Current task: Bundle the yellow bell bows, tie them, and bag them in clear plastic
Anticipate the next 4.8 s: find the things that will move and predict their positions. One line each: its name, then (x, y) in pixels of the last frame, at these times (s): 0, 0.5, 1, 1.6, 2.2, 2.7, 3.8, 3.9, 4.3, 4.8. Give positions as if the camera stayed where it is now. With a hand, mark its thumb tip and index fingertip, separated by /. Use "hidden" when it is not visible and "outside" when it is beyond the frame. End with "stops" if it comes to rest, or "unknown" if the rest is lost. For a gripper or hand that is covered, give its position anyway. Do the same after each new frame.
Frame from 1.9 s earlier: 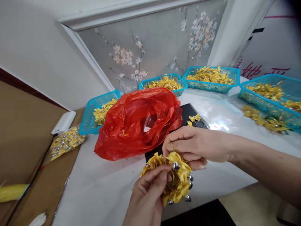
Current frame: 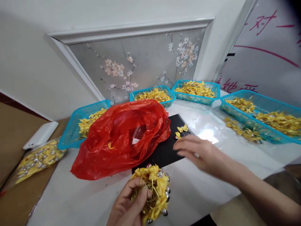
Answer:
bundle of yellow bell bows: hidden hidden (149, 192) (147, 196) (150, 197) (153, 206) (143, 201) (143, 201) (149, 208) (147, 207)
yellow bow with bell: (182, 129) (182, 128) (181, 132) (171, 161) (169, 180) (167, 217) hidden hidden hidden hidden
yellow bow with bell: (178, 136) (178, 136) (178, 136) (178, 136) (178, 136) (178, 136) (172, 164) (177, 174) (172, 193) outside
right hand: (181, 151)/(174, 149) (192, 135)/(192, 140) (183, 127)/(180, 127) (167, 148)/(168, 137) (167, 153)/(165, 152) (161, 198)/(156, 214) (170, 149)/(173, 155) (173, 150)/(178, 158) (174, 158)/(182, 169) (163, 205)/(155, 213)

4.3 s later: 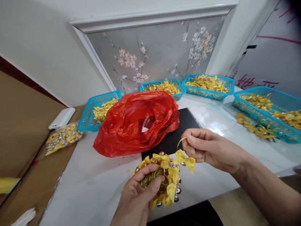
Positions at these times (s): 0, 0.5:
yellow bow with bell: (184, 161) (169, 190)
right hand: (186, 138)/(192, 149) (173, 176)/(165, 182)

